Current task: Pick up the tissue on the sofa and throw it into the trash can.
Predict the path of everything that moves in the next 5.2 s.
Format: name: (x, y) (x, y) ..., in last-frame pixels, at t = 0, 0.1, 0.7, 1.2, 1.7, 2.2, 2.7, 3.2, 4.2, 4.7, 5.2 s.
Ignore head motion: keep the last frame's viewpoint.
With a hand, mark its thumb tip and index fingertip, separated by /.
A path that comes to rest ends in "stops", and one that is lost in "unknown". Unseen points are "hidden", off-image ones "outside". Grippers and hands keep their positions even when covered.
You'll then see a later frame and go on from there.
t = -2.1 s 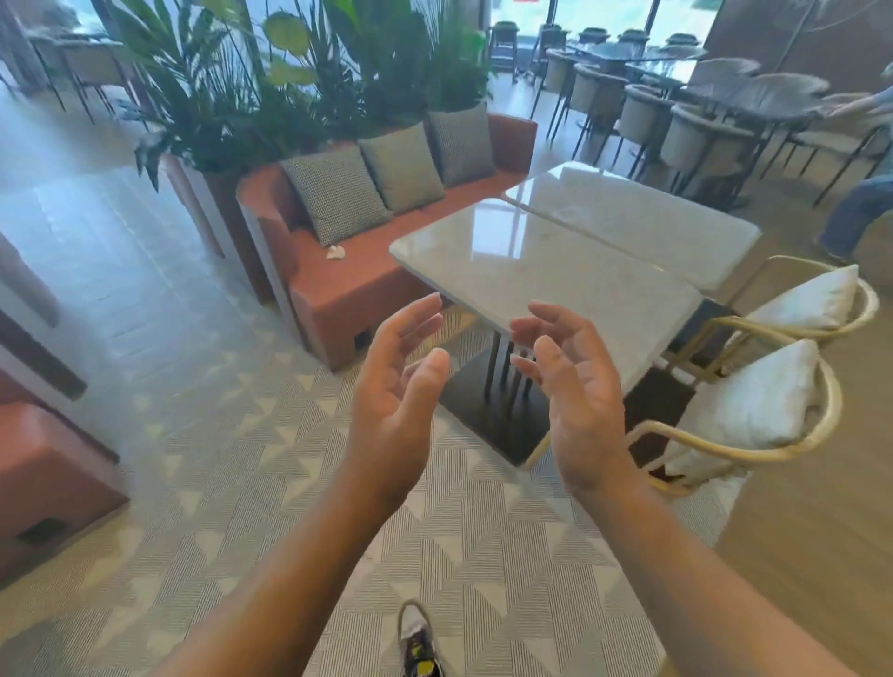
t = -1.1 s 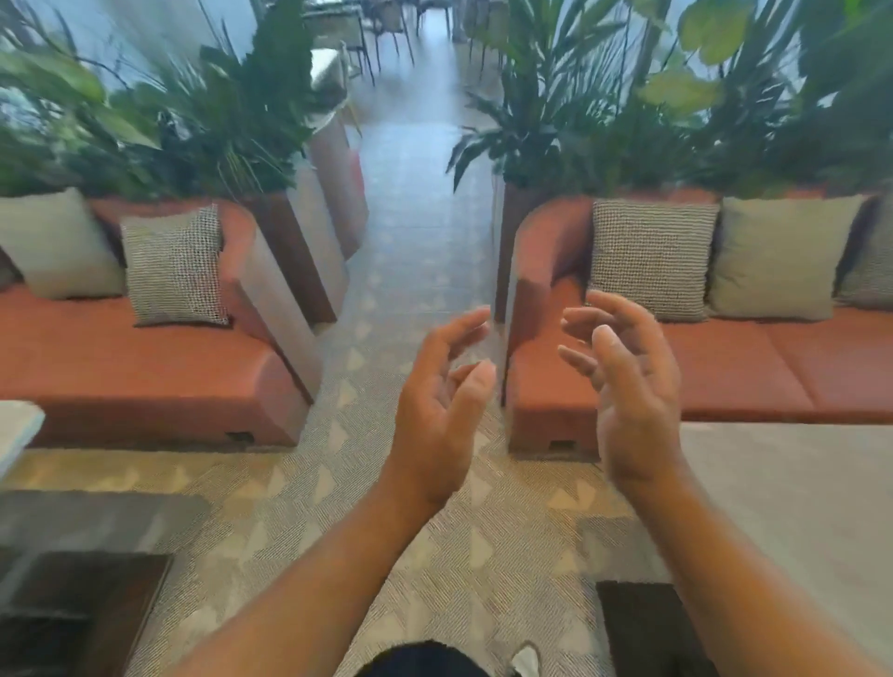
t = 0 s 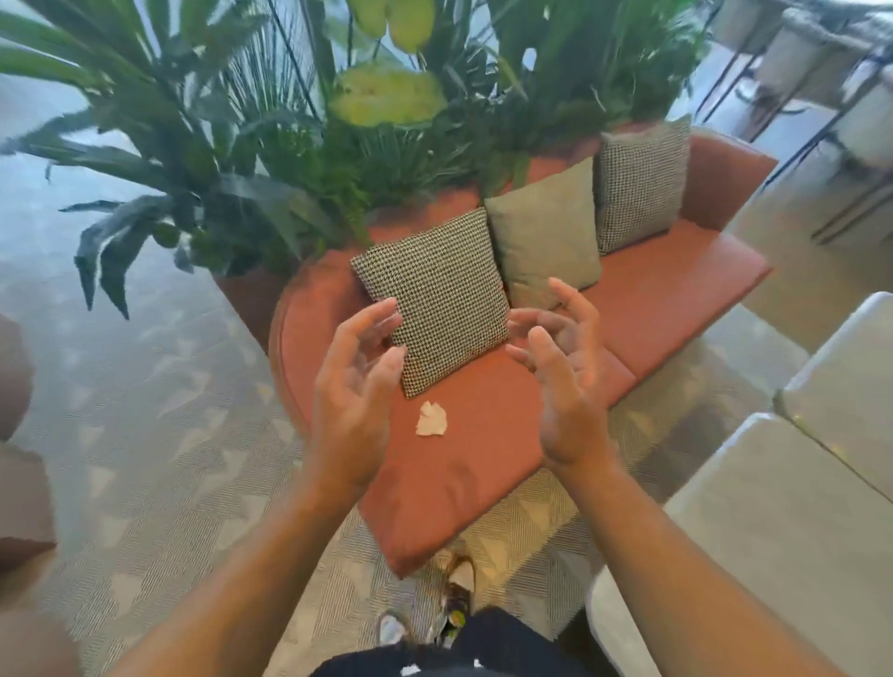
crumpled white tissue: (431, 419) (431, 419) (431, 419) (426, 417) (446, 411) (522, 354) (663, 399) (626, 405) outside outside hidden
left hand: (395, 344)/(395, 301) (410, 326)/(409, 289) (418, 366)/(416, 353) (420, 409)/(420, 399) (422, 392)/(424, 381) (475, 327)/(486, 317) (584, 317)/(611, 303) (525, 331)/(547, 301) outside unknown
right hand: (533, 322)/(547, 279) (527, 306)/(539, 270) (448, 368)/(455, 351) (419, 429)/(427, 401) (442, 411)/(437, 408) (518, 328)/(516, 335) (698, 364)/(679, 355) (653, 364)/(634, 357) outside outside unknown

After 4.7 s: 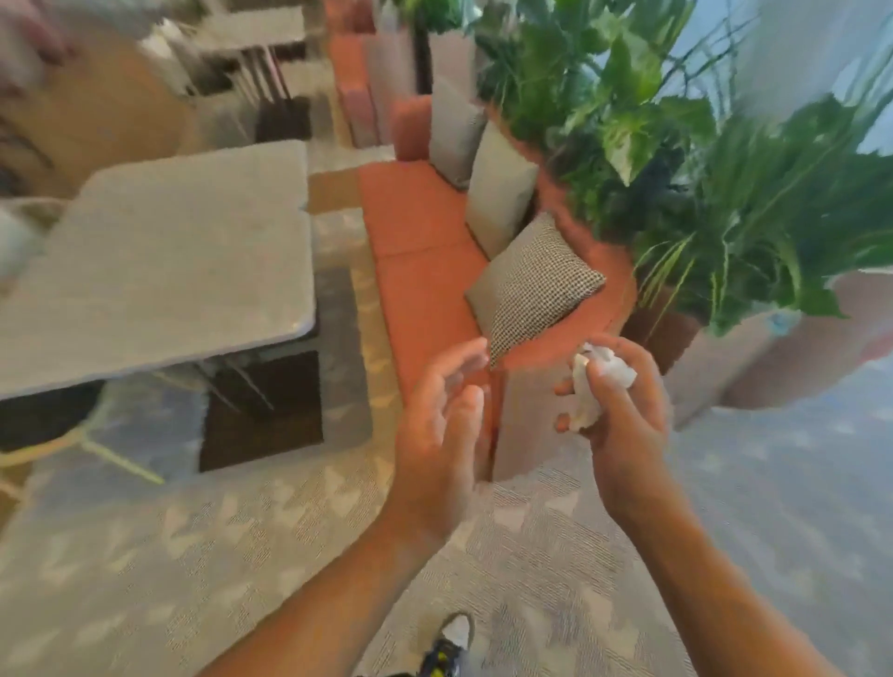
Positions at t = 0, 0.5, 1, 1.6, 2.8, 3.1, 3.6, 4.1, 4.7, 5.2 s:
crumpled white tissue: (593, 382) (243, 479) outside outside outside outside outside outside outside outside
left hand: (471, 378)/(480, 338) (5, 595)/(28, 524) outside outside outside outside outside outside outside outside
right hand: (591, 359)/(585, 341) (203, 471)/(194, 447) outside outside outside outside outside outside outside outside

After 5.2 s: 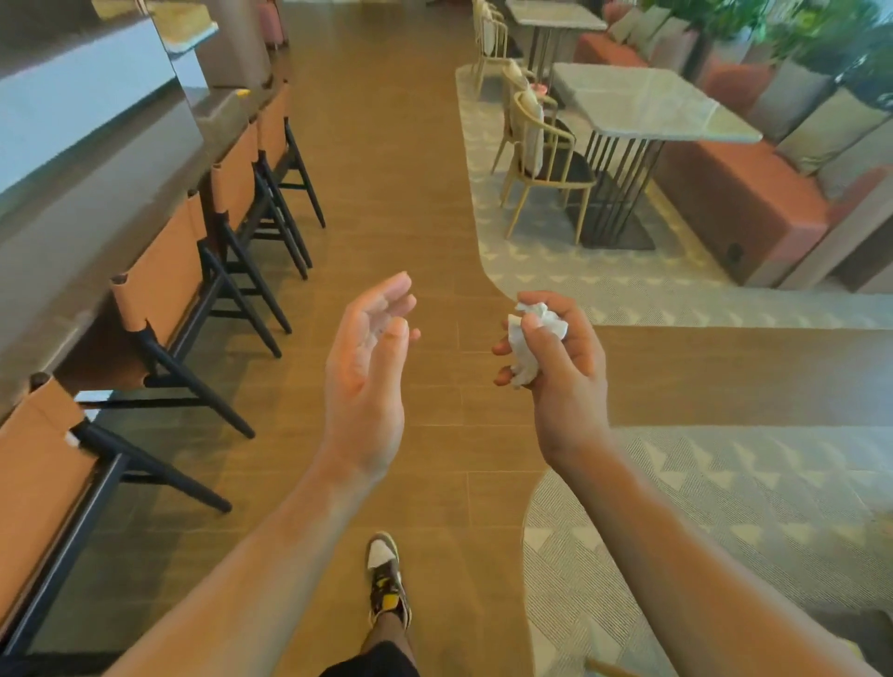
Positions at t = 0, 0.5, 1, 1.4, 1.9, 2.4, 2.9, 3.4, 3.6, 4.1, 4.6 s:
crumpled white tissue: (532, 339) (426, 134) (425, 82) (434, 34) (423, 6) outside outside outside outside outside outside
left hand: (397, 312)/(406, 276) (338, 103)/(351, 95) (363, 52)/(372, 50) (381, 11)/(387, 9) outside outside outside outside outside outside outside
right hand: (526, 319)/(514, 303) (424, 119)/(418, 110) (422, 71)/(421, 68) (432, 24)/(431, 24) outside outside outside outside outside outside outside

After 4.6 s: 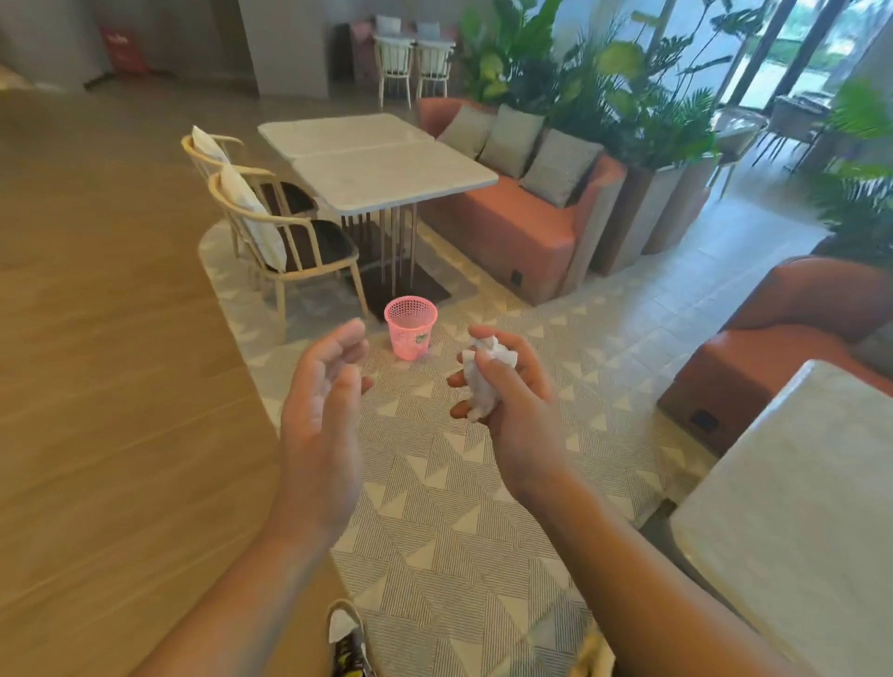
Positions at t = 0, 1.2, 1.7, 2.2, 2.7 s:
crumpled white tissue: (484, 374) (428, 132) (415, 132) (416, 197) (415, 290)
left hand: (346, 361)/(361, 324) (384, 106)/(388, 104) (382, 118)/(386, 112) (392, 174)/(393, 174) (397, 246)/(398, 246)
right hand: (475, 354)/(465, 337) (424, 122)/(422, 126) (414, 131)/(412, 123) (414, 197)/(416, 193) (416, 288)/(419, 285)

